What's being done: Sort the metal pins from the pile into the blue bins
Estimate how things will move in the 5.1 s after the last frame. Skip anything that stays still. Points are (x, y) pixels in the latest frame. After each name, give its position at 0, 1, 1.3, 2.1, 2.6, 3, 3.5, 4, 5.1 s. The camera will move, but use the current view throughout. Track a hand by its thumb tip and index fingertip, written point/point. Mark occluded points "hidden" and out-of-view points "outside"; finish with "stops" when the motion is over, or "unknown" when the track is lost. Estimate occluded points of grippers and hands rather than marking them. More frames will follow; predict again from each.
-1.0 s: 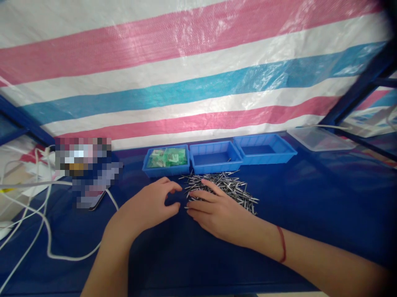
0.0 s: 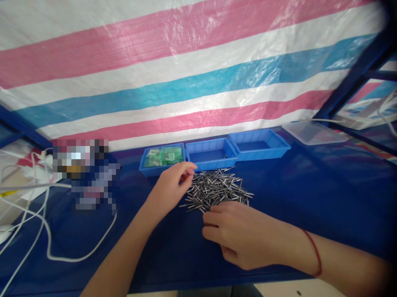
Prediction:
metal pin: hidden hidden hidden hidden hidden (206, 180) (209, 177) (208, 175) (216, 154)
left hand: (191, 177)/(197, 172) (194, 187)/(202, 187) (201, 197)/(205, 197) (211, 209)/(209, 206) (209, 204)/(208, 206) (208, 183)/(208, 188) (210, 181)/(211, 180) (206, 180)/(206, 180) (216, 197)/(213, 196)
right hand: (221, 249)/(217, 245) (214, 193)/(211, 197) (217, 175)/(214, 177) (212, 191)/(214, 196) (214, 189)/(215, 194) (209, 183)/(208, 185) (211, 180)/(213, 180) (214, 178)/(210, 178) (212, 182)/(208, 183)

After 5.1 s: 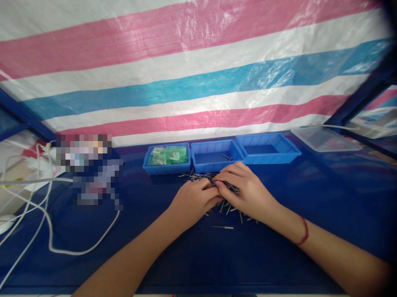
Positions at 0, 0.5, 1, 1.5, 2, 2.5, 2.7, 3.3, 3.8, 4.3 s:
metal pin: hidden (216, 180) (216, 177) (217, 177) (219, 162) (225, 156) (228, 154) stops
left hand: (222, 199)/(218, 198) (212, 180)/(214, 181) (214, 181)/(216, 181) (213, 182)/(217, 181) (212, 182)/(212, 171) (218, 201)/(215, 196) (217, 197)/(214, 197) (215, 183)/(214, 180) (214, 181)/(215, 180) (216, 186)/(217, 184)
right hand: (219, 183)/(214, 184) (218, 185)/(211, 186) (217, 183)/(212, 183) (221, 180)/(222, 179) (227, 165)/(225, 162) (235, 161)/(228, 157) (228, 173)/(221, 170) (220, 185)/(214, 188) (217, 184)/(216, 187) (221, 178)/(224, 180)

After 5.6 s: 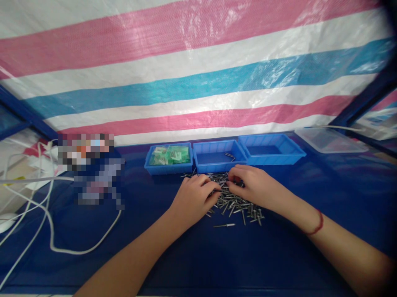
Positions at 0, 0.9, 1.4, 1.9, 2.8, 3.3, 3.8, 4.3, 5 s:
metal pin: hidden hidden (222, 183) (218, 184) (231, 147) hidden hidden hidden hidden
left hand: (219, 195)/(219, 191) (219, 193)/(219, 189) (220, 188)/(221, 189) (222, 189)/(221, 191) (220, 187)/(220, 179) (216, 185)/(218, 179) (214, 186)/(218, 182) (222, 200)/(220, 199) (209, 177)/(210, 179)
right hand: (230, 182)/(233, 185) (230, 180)/(232, 185) (228, 185)/(228, 188) (222, 186)/(220, 190) (235, 153)/(233, 151) unknown

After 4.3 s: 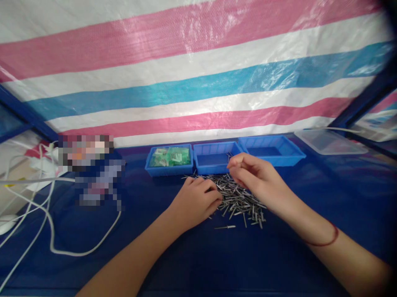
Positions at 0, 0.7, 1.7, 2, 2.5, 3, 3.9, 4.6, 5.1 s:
metal pin: hidden (212, 177) (212, 178) (213, 176) (227, 156) hidden hidden hidden hidden
metal pin: hidden hidden hidden hidden hidden hidden (214, 178) (213, 177) (228, 156)
left hand: (222, 202)/(220, 201) (209, 178)/(210, 181) (214, 182)/(214, 184) (211, 179)/(212, 181) (209, 181)/(211, 175) (219, 204)/(216, 200) (212, 181)/(212, 184) (211, 181)/(211, 182) (211, 186)/(214, 183)
right hand: (229, 166)/(231, 170) (215, 182)/(213, 183) (217, 179)/(213, 180) (218, 177)/(213, 178) (230, 162)/(227, 161) (227, 168)/(222, 163) (216, 178)/(216, 181) (218, 179)/(213, 179) (230, 158)/(230, 158)

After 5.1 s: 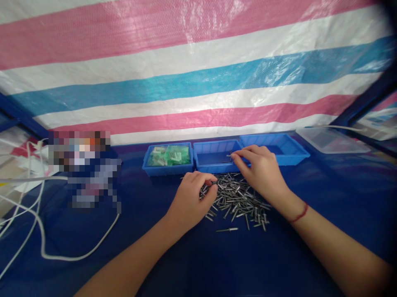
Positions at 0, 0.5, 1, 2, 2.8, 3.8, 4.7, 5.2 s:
metal pin: hidden hidden hidden (228, 187) (230, 149) hidden hidden hidden
left hand: (214, 187)/(217, 184) (219, 202)/(218, 199) (220, 198)/(215, 198) (223, 190)/(224, 189) (225, 202)/(224, 197) (226, 204)/(220, 203) (226, 195)/(222, 198) (228, 196)/(225, 197)
right hand: (233, 157)/(232, 157) (234, 185)/(230, 187) (228, 200)/(224, 201) (233, 190)/(230, 192) (232, 151)/(235, 151) (225, 194)/(223, 197) (227, 196)/(223, 196) (230, 191)/(230, 192)

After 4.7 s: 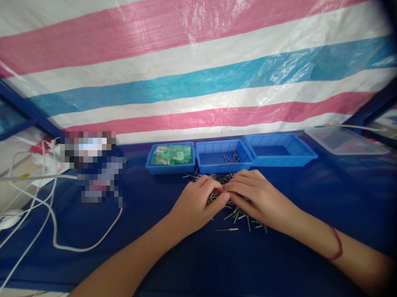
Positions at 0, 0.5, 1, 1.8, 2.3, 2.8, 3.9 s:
left hand: (226, 195)/(223, 198) (229, 196)/(226, 197) (225, 193)/(225, 193) (225, 197)/(224, 194) (227, 196)/(223, 195) (225, 191)/(226, 190) (225, 190)/(221, 189)
right hand: (228, 196)/(223, 196) (230, 191)/(231, 192) (233, 191)/(229, 191) (244, 160)/(243, 151) (233, 182)/(229, 178) (232, 193)/(233, 197) (233, 188)/(229, 189)

